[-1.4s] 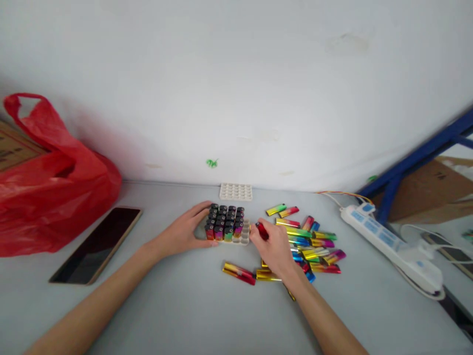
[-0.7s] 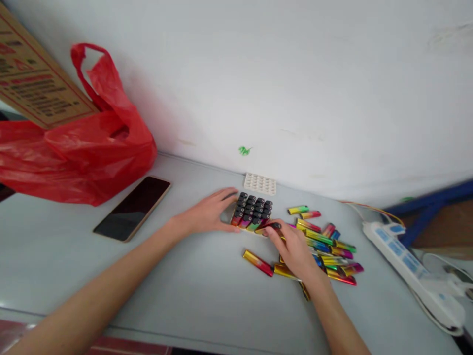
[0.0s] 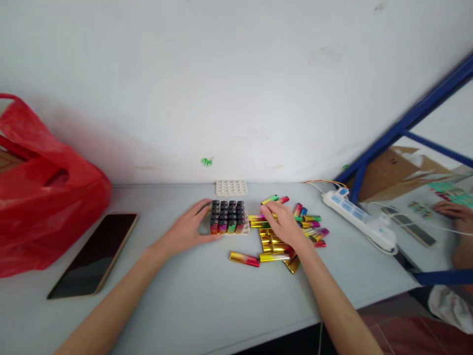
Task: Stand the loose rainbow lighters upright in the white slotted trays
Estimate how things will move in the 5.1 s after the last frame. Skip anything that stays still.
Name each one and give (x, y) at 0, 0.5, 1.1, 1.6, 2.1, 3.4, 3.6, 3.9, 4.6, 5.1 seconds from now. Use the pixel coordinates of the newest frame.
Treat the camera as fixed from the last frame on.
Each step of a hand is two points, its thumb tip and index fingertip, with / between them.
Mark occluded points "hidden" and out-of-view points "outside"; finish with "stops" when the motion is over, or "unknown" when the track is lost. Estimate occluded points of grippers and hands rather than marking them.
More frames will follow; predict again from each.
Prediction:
red and gold lighter: (283, 200) (281, 201) (277, 195) (265, 210) (265, 216) (249, 216) stops
green and gold lighter: (270, 199) (270, 199) (270, 199) (270, 199) (270, 199) (270, 199) (268, 202) (268, 203) (264, 205) (268, 214)
right hand: (261, 209)/(260, 217) (286, 204)/(282, 202) (273, 187)/(267, 191) (249, 208)/(262, 220) (250, 211)/(257, 222) (245, 220)/(245, 213) (269, 205)/(262, 198) (273, 205)/(268, 200) (271, 196)/(270, 192) (267, 199)/(260, 204)

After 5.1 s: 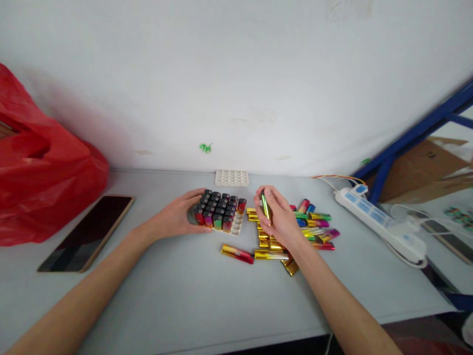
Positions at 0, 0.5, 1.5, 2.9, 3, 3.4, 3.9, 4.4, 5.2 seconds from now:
green and gold lighter: (265, 206) (268, 207) (262, 206) (241, 211) stops
green and gold lighter: hidden hidden hidden (283, 207) (288, 207) (291, 196) (265, 208) stops
right hand: (264, 188)/(258, 194) (254, 201)/(270, 218) (251, 202)/(261, 215) (276, 204)/(275, 207) (285, 207)/(283, 208) (291, 201)/(287, 200) (261, 194)/(259, 209) (249, 202)/(266, 219) (252, 204)/(261, 217)

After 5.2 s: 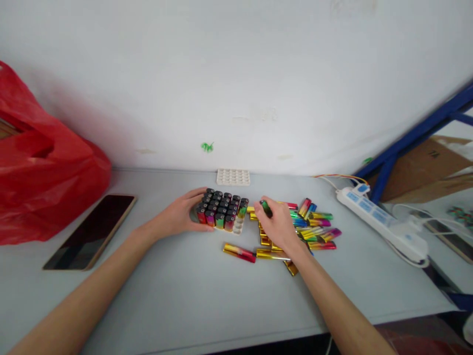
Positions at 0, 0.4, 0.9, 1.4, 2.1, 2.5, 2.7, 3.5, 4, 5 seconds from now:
green and gold lighter: (266, 208) (263, 210) (242, 215) (241, 216) (241, 216) (241, 216) (241, 216) (241, 216) (241, 216) hidden
blue and gold lighter: (311, 209) (311, 209) (311, 209) (314, 205) (305, 210) (300, 196) (285, 194) (269, 211) (261, 211) (238, 219)
right hand: (254, 204)/(263, 216) (250, 207)/(263, 220) (238, 221)/(248, 225) (306, 195)/(306, 193) (300, 204)/(300, 203) (297, 183)/(296, 184) (279, 184)/(278, 190) (255, 202)/(268, 220) (252, 209)/(252, 213) (235, 224)/(248, 231)

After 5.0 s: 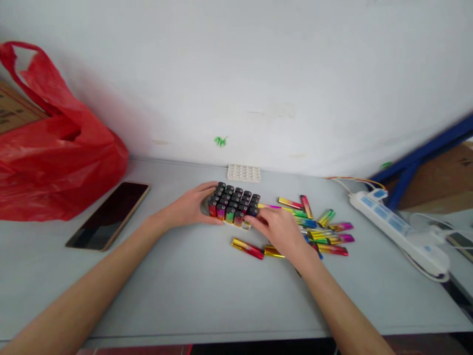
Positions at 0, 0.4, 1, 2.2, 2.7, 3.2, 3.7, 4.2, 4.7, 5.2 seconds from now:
white slotted tray of lighters: (234, 208) (233, 208) (232, 208) (233, 204) (233, 204) (234, 206) (234, 205) (235, 205) (215, 199) (248, 181)
white slotted tray: (244, 173) (244, 173) (244, 173) (244, 173) (244, 173) (244, 173) (244, 173) (244, 173) (247, 177) (266, 212)
red and gold lighter: (290, 203) (290, 203) (294, 203) (285, 202) (278, 208) (275, 205) (257, 211) (273, 190) stops
left hand: (222, 224)/(223, 195) (223, 223)/(221, 193) (220, 221)/(221, 192) (226, 221)/(223, 189) (225, 221)/(223, 190) (224, 221)/(223, 189) (225, 220)/(224, 190) (225, 221)/(223, 189) (208, 214)/(205, 187) (238, 195)/(233, 175)
right hand: (245, 219)/(257, 227) (296, 191)/(294, 196) (299, 201)/(295, 199) (280, 187)/(279, 210) (273, 191)/(275, 219) (272, 193)/(262, 205) (255, 211)/(257, 216) (257, 207)/(263, 215) (254, 187)/(253, 180) (274, 227)/(274, 218)

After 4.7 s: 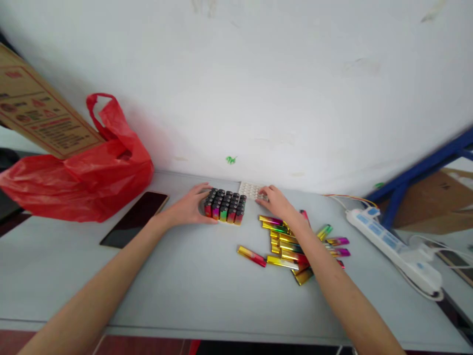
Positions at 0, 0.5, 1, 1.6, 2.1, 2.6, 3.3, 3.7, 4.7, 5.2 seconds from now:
white slotted tray of lighters: (225, 210) (253, 195) (261, 199) stops
white slotted tray: (252, 191) (268, 223) (247, 231) (243, 230) (253, 233) stops
red and gold lighter: (252, 256) (252, 256) (252, 256) (271, 248) (286, 203) (286, 210) (282, 217) (274, 214) (242, 213) (242, 213)
left hand: (217, 223)/(215, 199) (244, 207)/(239, 189) (246, 207)/(241, 191) (230, 243)/(228, 219) (240, 246)/(238, 224) (241, 246)/(238, 223) (237, 247)/(238, 222) stops
right hand: (258, 200)/(258, 195) (276, 237)/(276, 229) (253, 244)/(255, 232) (272, 252)/(269, 245) (286, 190)/(276, 194) (277, 201)/(283, 222) (272, 210)/(277, 226) (266, 210)/(268, 222) (268, 219)/(266, 218) (279, 218)/(278, 217)

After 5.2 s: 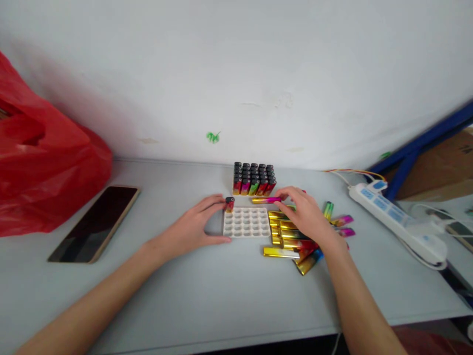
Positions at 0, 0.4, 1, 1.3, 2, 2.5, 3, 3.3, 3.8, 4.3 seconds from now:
white slotted tray: (246, 222) (247, 221) (246, 220) (245, 220) (247, 221) (242, 223) (234, 225) (246, 220) stops
purple and gold lighter: (267, 200) (278, 197) (282, 204) (281, 204) (271, 211) (238, 208) (230, 208) stops
green and gold lighter: hidden hidden hidden hidden hidden hidden (292, 208) (291, 207) (289, 205) (283, 199)
right hand: (275, 202)/(274, 201) (285, 184)/(281, 184) (281, 183)/(282, 214) (280, 185)/(282, 214) (266, 197)/(258, 207) (238, 206)/(237, 208) (223, 209)/(230, 210) (253, 201)/(254, 200) (289, 207)/(288, 206) (283, 192)/(280, 195)

